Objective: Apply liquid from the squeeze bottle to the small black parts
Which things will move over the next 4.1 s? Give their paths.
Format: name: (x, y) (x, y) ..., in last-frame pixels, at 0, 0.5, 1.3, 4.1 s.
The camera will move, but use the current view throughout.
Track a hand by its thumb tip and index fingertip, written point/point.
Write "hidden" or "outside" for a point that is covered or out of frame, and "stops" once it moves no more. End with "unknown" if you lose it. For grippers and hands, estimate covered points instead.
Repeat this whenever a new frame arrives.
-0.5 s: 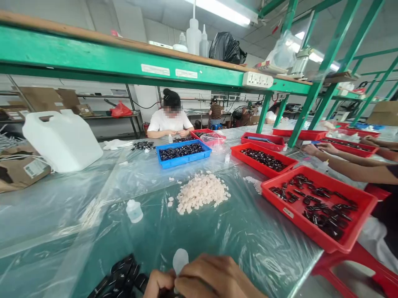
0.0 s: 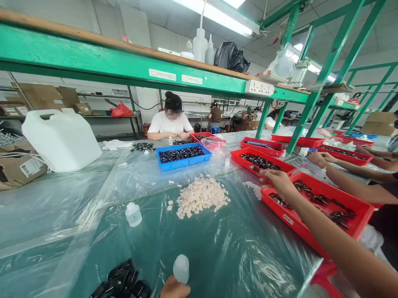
translucent squeeze bottle: (181, 268) (181, 268) (185, 258) (203, 229)
right hand: (254, 174)/(254, 178) (227, 216)/(226, 216) (183, 269)/(177, 252) (200, 235)/(199, 223)

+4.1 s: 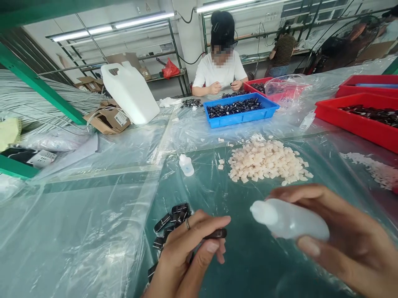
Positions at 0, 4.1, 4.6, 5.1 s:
translucent squeeze bottle: (292, 220) hidden hidden (276, 207)
small black plastic part: (215, 234) (226, 246) (222, 245) (218, 243)
left hand: (216, 235)/(230, 216) (234, 246)/(237, 248) unknown

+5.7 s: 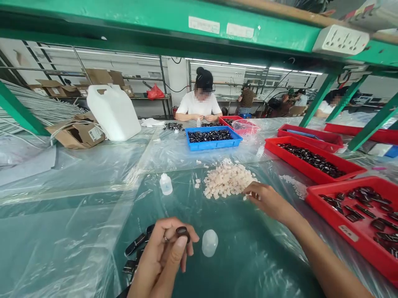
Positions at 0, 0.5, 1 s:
small black plastic part: (182, 234) (188, 246) (193, 257)
left hand: (183, 228)/(186, 231) (186, 242)/(197, 246) (198, 258)/(206, 258)
right hand: (243, 198)/(241, 200) (238, 197)/(241, 199) (203, 256)/(204, 266)

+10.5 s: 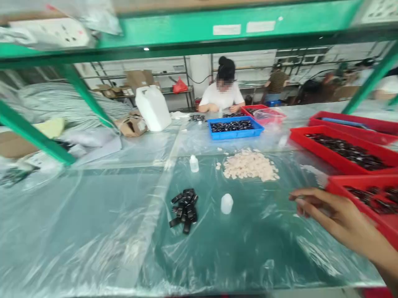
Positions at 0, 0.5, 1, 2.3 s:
translucent squeeze bottle: (226, 204) (226, 204) (229, 195) hidden
right hand: (300, 203)/(292, 197) (234, 199)/(225, 190) (229, 199)/(226, 193) unknown

